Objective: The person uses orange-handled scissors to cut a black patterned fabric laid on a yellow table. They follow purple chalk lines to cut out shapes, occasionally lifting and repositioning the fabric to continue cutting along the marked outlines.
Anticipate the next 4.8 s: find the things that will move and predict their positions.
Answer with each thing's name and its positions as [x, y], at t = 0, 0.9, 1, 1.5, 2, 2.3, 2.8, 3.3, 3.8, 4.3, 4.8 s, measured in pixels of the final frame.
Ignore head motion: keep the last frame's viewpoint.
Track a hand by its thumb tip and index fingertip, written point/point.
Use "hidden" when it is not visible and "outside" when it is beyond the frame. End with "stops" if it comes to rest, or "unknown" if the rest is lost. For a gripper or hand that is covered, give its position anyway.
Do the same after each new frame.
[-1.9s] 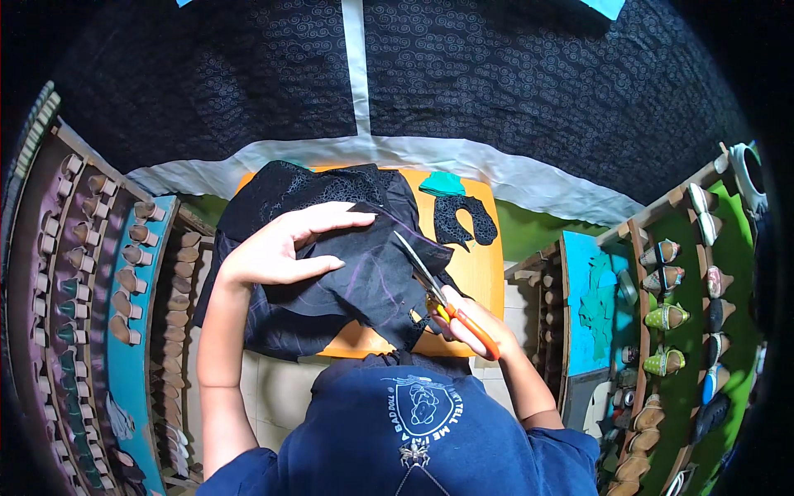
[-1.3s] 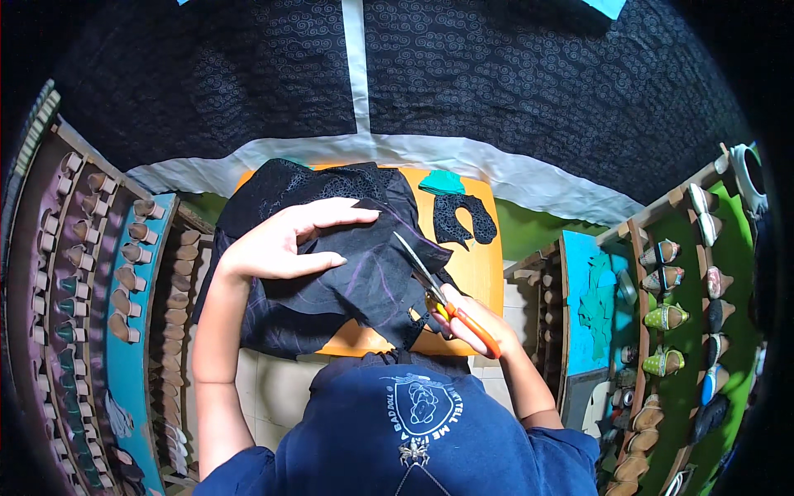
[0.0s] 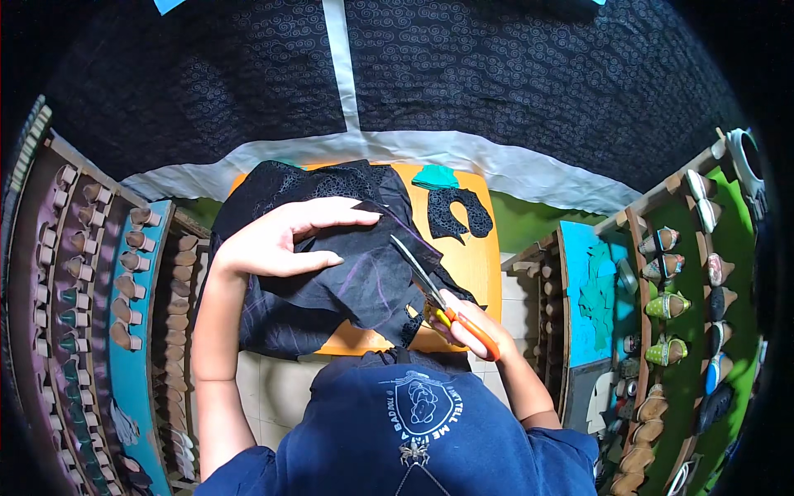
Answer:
orange-handled scissors: [438, 299] [439, 299] [439, 299] [440, 298] [438, 300] [440, 298] [438, 285] [434, 286] [413, 276] [408, 276] [414, 277]
small chalk-marked black fabric piece: [370, 267] [370, 272] [371, 273] [374, 271] [374, 270] [376, 265] [393, 248] [355, 221] [347, 179] [343, 183] [345, 195]
left hand: [336, 268]/[368, 223] [343, 264]/[385, 223] [346, 267]/[390, 226] [349, 264]/[392, 222] [348, 264]/[396, 220] [354, 253]/[397, 207] [363, 281]/[400, 291] [328, 243]/[330, 228] [321, 192]/[236, 217] [370, 217]/[305, 182] [385, 228]/[304, 188]
right hand: [440, 329]/[441, 316] [445, 330]/[448, 316] [444, 329]/[446, 314] [444, 326]/[446, 314] [445, 330]/[446, 313] [445, 330]/[445, 313] [444, 313]/[441, 303] [434, 319]/[436, 302] [404, 304]/[406, 292] stops

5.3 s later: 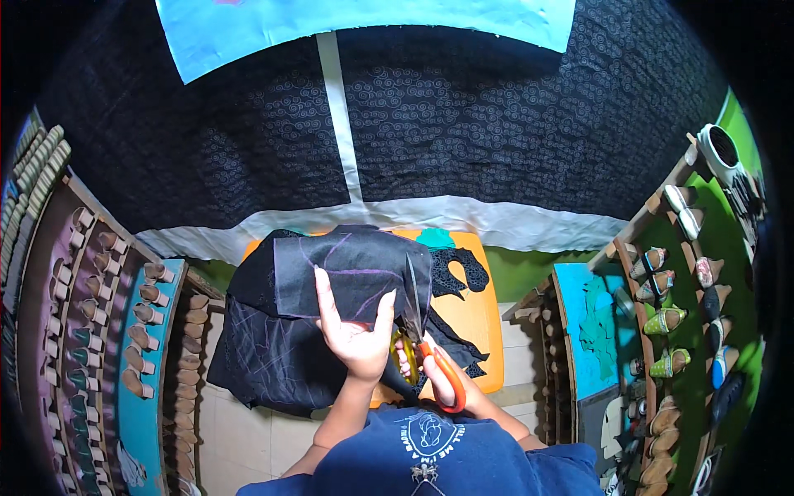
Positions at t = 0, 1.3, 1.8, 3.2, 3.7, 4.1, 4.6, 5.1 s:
orange-handled scissors: [418, 332] [424, 335] [429, 334] [428, 343] [424, 345] stops
small chalk-marked black fabric piece: [352, 273] [355, 274] [364, 273] [372, 283] [370, 283] [370, 288] [372, 290] [378, 293]
left hand: [391, 297]/[320, 270] [391, 304]/[324, 264] [393, 309]/[335, 259] [395, 323]/[354, 253] [386, 313]/[351, 255] [387, 322]/[357, 261] [390, 327]/[362, 265] [393, 333]/[365, 267]
right hand: [417, 358]/[403, 346] [423, 368]/[422, 348] [428, 367]/[431, 348] [426, 372]/[431, 357] [424, 376]/[431, 361] [422, 378]/[426, 363] [421, 380]/[424, 364] [422, 379]/[419, 362]

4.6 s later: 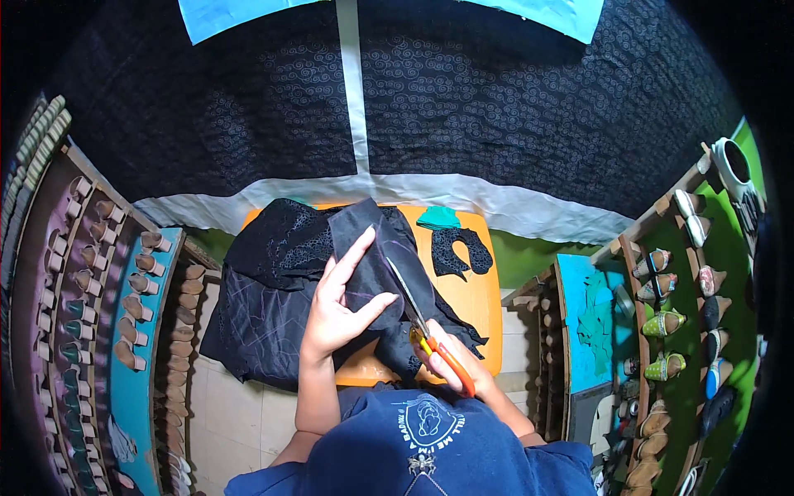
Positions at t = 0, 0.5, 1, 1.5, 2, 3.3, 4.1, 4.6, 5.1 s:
orange-handled scissors: [423, 327] [423, 328] [422, 328] [424, 325] [419, 328] [418, 341] stops
small chalk-marked black fabric piece: [378, 262] [384, 266] [392, 268] [398, 271] [394, 275] [399, 289] stops
left hand: [394, 302]/[370, 234] [397, 308]/[373, 237] [402, 314]/[380, 241] [407, 321]/[388, 246] [397, 311]/[359, 230] [374, 318]/[399, 262] [377, 320]/[403, 260] [386, 323]/[405, 260] [391, 322]/[401, 259]

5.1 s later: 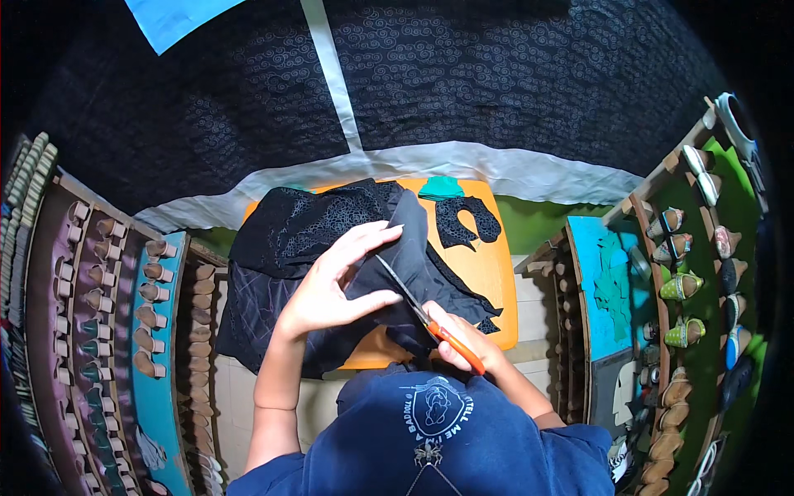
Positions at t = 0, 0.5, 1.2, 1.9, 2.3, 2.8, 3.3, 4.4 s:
small chalk-marked black fabric piece: [397, 270] [395, 272] [392, 274] [389, 276] [383, 268] [378, 271] [377, 270] [366, 273]
left hand: [393, 304]/[395, 236] [390, 301]/[391, 235] [394, 310]/[382, 233] [400, 313]/[373, 239] [378, 292]/[362, 241] [379, 300]/[359, 238] [378, 300]/[357, 240] [372, 305]/[336, 266]
right hand: [436, 349]/[425, 322] [444, 358]/[426, 321] [449, 364]/[422, 323] [445, 369]/[420, 328] [446, 367]/[420, 327] [443, 366]/[417, 325] stops

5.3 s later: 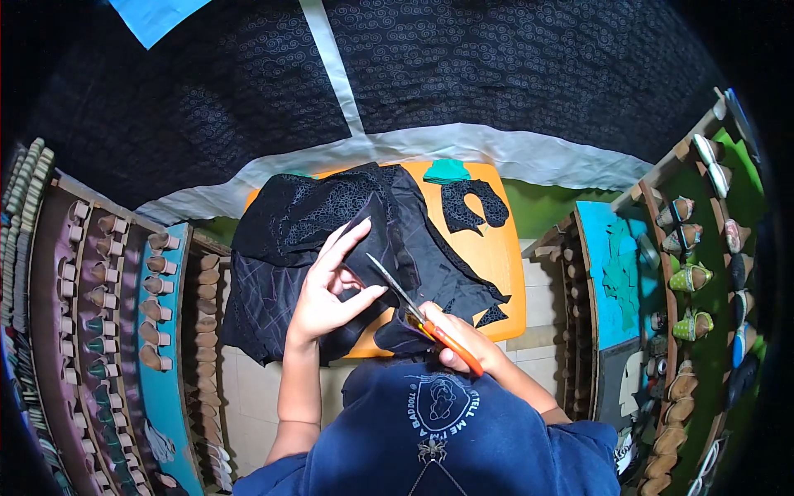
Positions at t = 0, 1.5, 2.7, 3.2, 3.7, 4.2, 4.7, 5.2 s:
left hand: [379, 293]/[366, 225] [391, 302]/[357, 240] [372, 299]/[362, 244] [381, 300]/[366, 236] [381, 301]/[370, 235] [391, 300]/[367, 234] [398, 304]/[369, 238] [394, 298]/[362, 245]

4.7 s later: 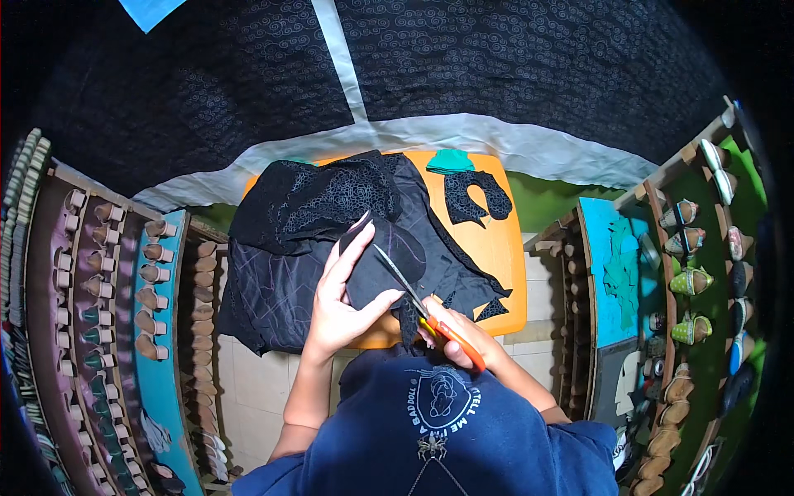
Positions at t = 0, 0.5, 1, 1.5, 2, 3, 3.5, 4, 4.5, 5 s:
orange-handled scissors: [423, 309] [425, 310] [423, 312] [428, 315] [428, 320] [431, 310] [428, 311] [429, 311] [429, 301] [437, 291]
small chalk-marked black fabric piece: [380, 260] [382, 263] [379, 266] [376, 268] [378, 273] [378, 272] [378, 274] [378, 277] [383, 252] [385, 237]
left hand: [400, 297]/[372, 228] [396, 290]/[364, 234] [386, 291]/[357, 234] [370, 286]/[341, 220] [375, 291]/[373, 234] [386, 300]/[361, 235] [384, 308]/[349, 245] [382, 297]/[381, 271] [385, 273]/[379, 230] [395, 263]/[388, 209]
right hand: [450, 352]/[427, 325] [455, 350]/[427, 327] [451, 356]/[427, 326] [448, 358]/[434, 322] [449, 362]/[438, 325] [438, 340]/[442, 324] [430, 341]/[442, 324] [437, 341]/[440, 325] [443, 335]/[437, 317] [444, 327]/[443, 305]

